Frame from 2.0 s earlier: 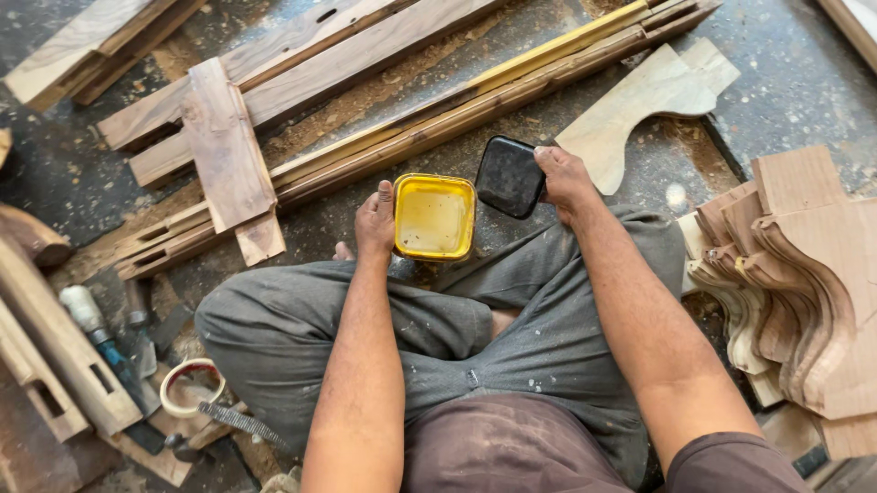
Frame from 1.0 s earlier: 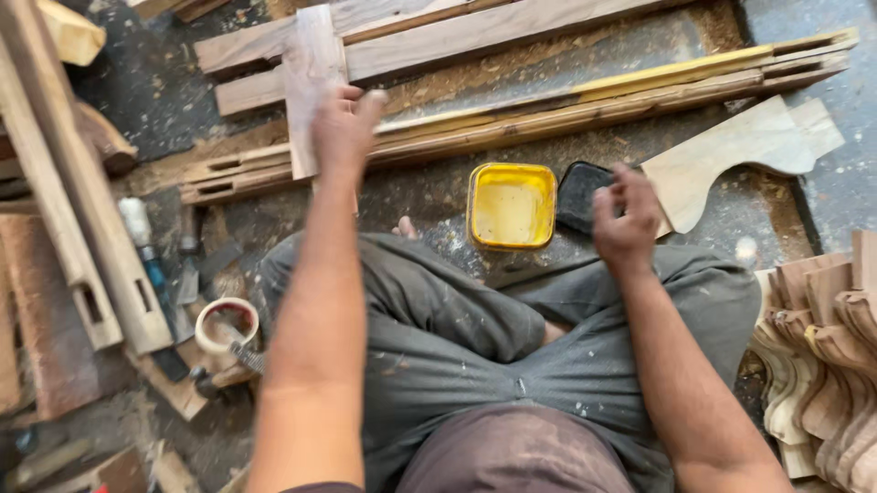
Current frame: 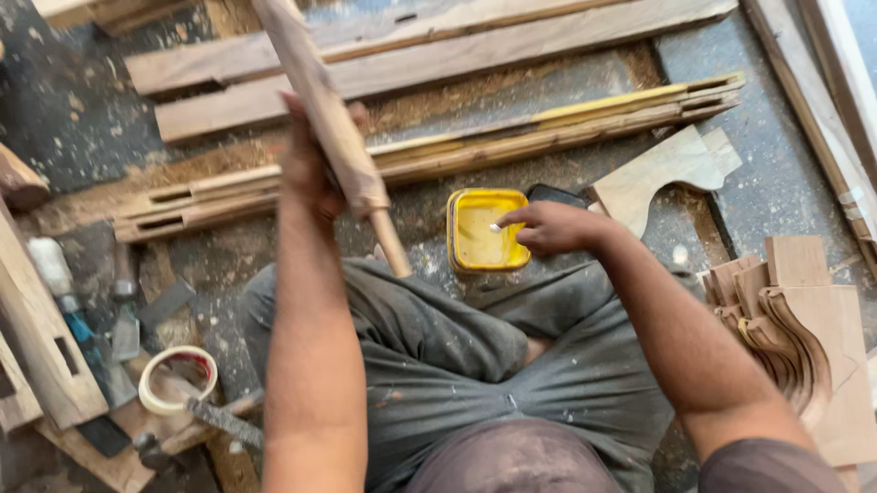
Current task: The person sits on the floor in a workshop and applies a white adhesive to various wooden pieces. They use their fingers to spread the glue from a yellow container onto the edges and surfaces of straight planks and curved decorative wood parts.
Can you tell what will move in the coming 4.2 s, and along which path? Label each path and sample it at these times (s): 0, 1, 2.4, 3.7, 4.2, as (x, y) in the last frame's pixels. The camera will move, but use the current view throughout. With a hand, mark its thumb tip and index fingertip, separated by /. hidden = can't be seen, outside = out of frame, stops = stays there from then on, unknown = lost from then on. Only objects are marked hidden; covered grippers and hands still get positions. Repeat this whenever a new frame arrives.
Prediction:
short wooden plank with tenons: (326, 110) (367, 121) (315, 116) (329, 128) (323, 124)
left hand: (280, 101)/(322, 83) (379, 124)/(352, 119) (278, 141)/(311, 104) (294, 156)/(322, 116) (290, 159)/(317, 114)
right hand: (523, 241)/(496, 233) (500, 252)/(511, 205) (490, 244)/(490, 246) (523, 274)/(508, 227) (467, 277)/(481, 203)

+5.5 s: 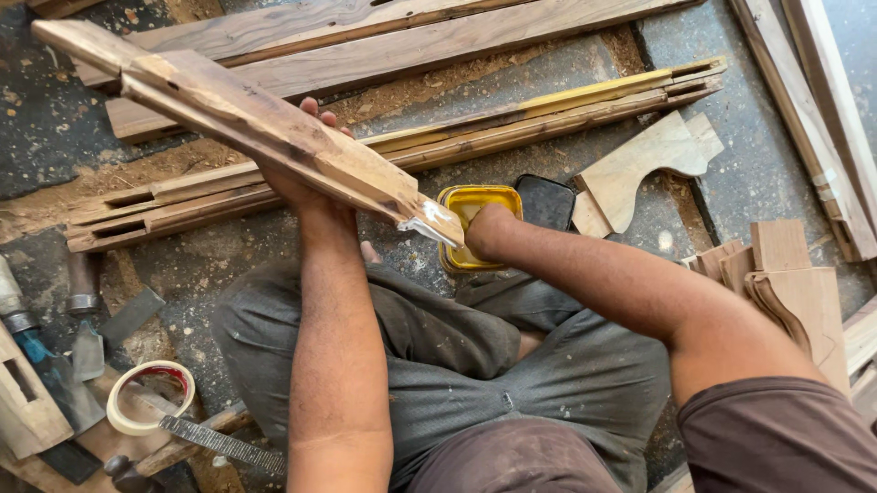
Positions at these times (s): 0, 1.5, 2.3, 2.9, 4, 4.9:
short wooden plank with tenons: (267, 137) (327, 121) (338, 129) (345, 131) (374, 168) (358, 152)
left hand: (243, 135)/(279, 102) (300, 128)/(309, 83) (300, 129)/(320, 80) (300, 131)/(328, 77) (308, 133)/(376, 81) (276, 132)/(352, 75)
right hand: (481, 245)/(481, 243) (478, 293)/(486, 223) (496, 285)/(468, 235) (478, 295)/(449, 239) (452, 259)/(454, 238) (551, 309)/(483, 256)

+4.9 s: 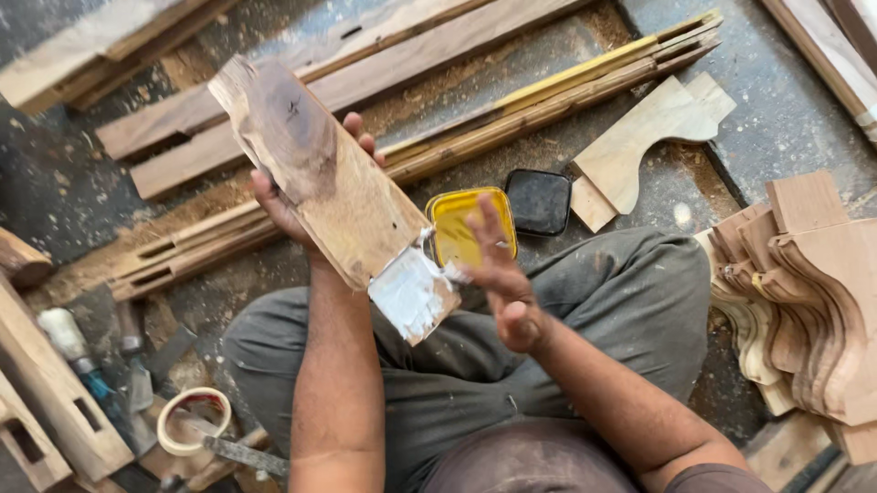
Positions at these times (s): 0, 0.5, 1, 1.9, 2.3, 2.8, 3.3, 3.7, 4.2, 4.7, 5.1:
short wooden plank with tenons: (329, 185) (306, 181) (359, 129) (371, 188) (374, 184) (385, 181) (391, 186) (383, 193) (388, 181) (394, 181) (387, 173)
left hand: (253, 180)/(313, 119) (221, 188)/(242, 115) (381, 172)/(321, 98) (398, 226)/(433, 170) (402, 226)/(435, 165) (417, 228)/(448, 164) (422, 225)/(447, 160) (415, 226)/(442, 167) (423, 228)/(442, 164) (428, 220)/(436, 144) (423, 210)/(425, 131)
right hand: (503, 310)/(438, 266) (535, 278)/(500, 229) (484, 271)/(488, 269) (528, 244)/(508, 201) (489, 246)/(510, 180) (470, 246)/(512, 170) (514, 228)/(548, 155) (502, 230)/(531, 155) (496, 248)/(507, 174) (488, 208)/(530, 157) (484, 200)/(496, 153)

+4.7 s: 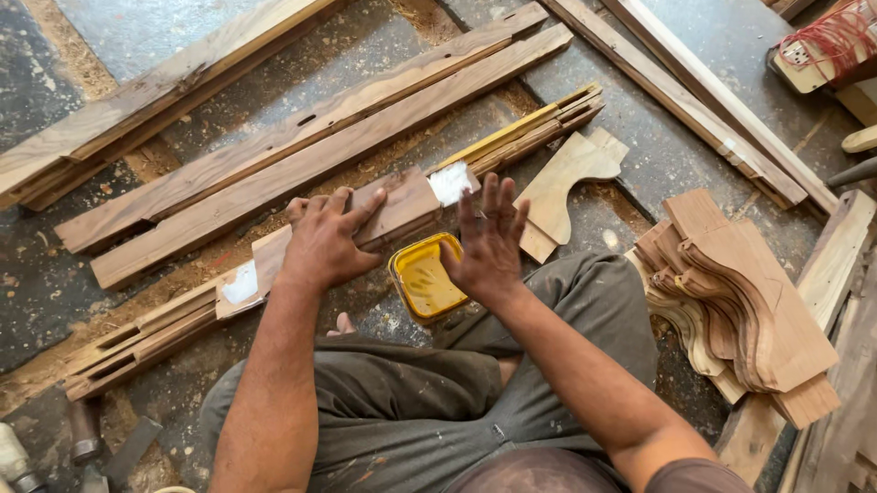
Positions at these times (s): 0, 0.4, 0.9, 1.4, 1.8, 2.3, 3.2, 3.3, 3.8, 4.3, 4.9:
short wooden plank with tenons: (347, 233) (340, 227) (359, 209) (350, 202) (344, 220) (329, 216) (352, 220) (354, 221) (357, 216) (357, 219) (347, 225)
left hand: (384, 265)/(382, 195) (378, 256)/(370, 185) (388, 241)/(377, 170) (382, 243)/(368, 173) (381, 246)/(365, 170) (378, 250)/(372, 182) (381, 233)/(415, 217) (383, 233)/(416, 217) (389, 231)/(416, 214) (389, 229)/(419, 212) (364, 261)/(381, 192)
right hand: (437, 246)/(466, 193) (432, 238)/(437, 193) (416, 226)/(452, 169) (439, 190)/(450, 163) (454, 220)/(441, 189) (453, 308)/(447, 303) (503, 261)/(496, 216) (494, 264)/(495, 215) (455, 258)/(479, 204) (487, 270)/(497, 214) (426, 276)/(446, 232)

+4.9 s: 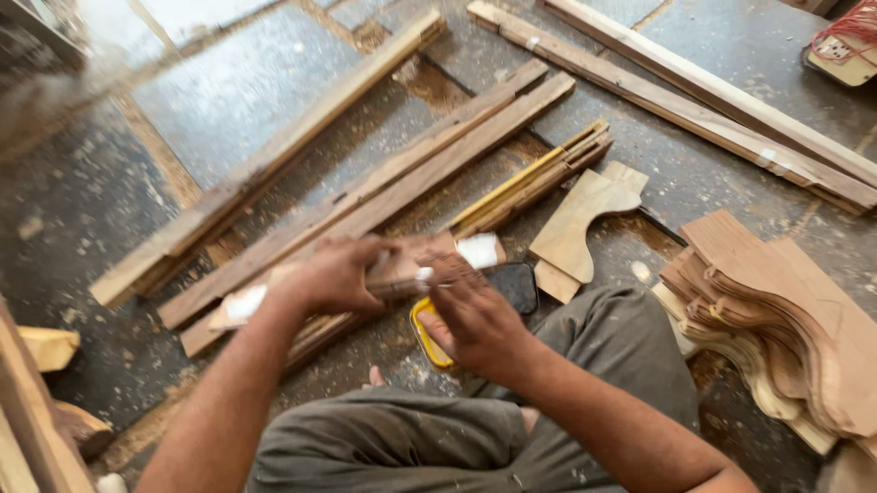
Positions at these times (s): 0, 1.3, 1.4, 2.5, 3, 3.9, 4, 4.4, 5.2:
short wooden plank with tenons: (359, 277) (255, 305) (261, 309) (325, 296) (320, 301) (329, 299) (330, 297) (329, 299) (260, 318)
left hand: (375, 308)/(389, 244) (234, 319)/(240, 299) (231, 320)/(239, 297) (310, 297)/(291, 298) (307, 301)/(310, 303) (319, 292)/(302, 296) (318, 290)/(302, 294) (319, 290)/(303, 292) (244, 314)/(234, 308)
right hand: (426, 319)/(426, 280) (466, 344)/(459, 346) (460, 354)/(464, 352) (458, 341)/(443, 292) (454, 351)/(451, 315) (437, 375)/(424, 324) (434, 375)/(420, 327) (464, 364)/(417, 335) (463, 339)/(471, 339)

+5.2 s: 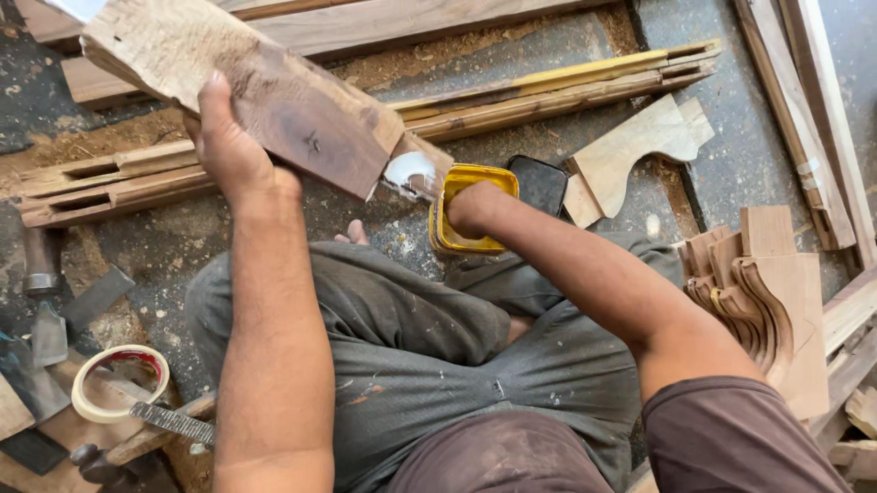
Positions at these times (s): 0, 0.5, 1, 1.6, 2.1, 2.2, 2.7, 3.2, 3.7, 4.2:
short wooden plank with tenons: (247, 93) (297, 86) (333, 97) (334, 99) (339, 95) (339, 98) (341, 101) (344, 104) (341, 97) (353, 107)
left hand: (228, 75)/(202, 57) (276, 71)/(248, 62) (318, 83)/(288, 67) (323, 87)/(291, 74) (322, 84)/(291, 72) (319, 84)/(290, 72) (325, 84)/(292, 68) (331, 82)/(296, 66) (328, 85)/(292, 67) (309, 100)/(334, 54)
right hand: (466, 220)/(470, 223) (514, 224)/(495, 221) (484, 221)/(485, 183) (452, 256)/(466, 197) (453, 265)/(456, 206) (463, 263)/(471, 204) (462, 238)/(472, 176) (473, 249)/(461, 193) (486, 288)/(458, 240) (528, 303)/(500, 216)

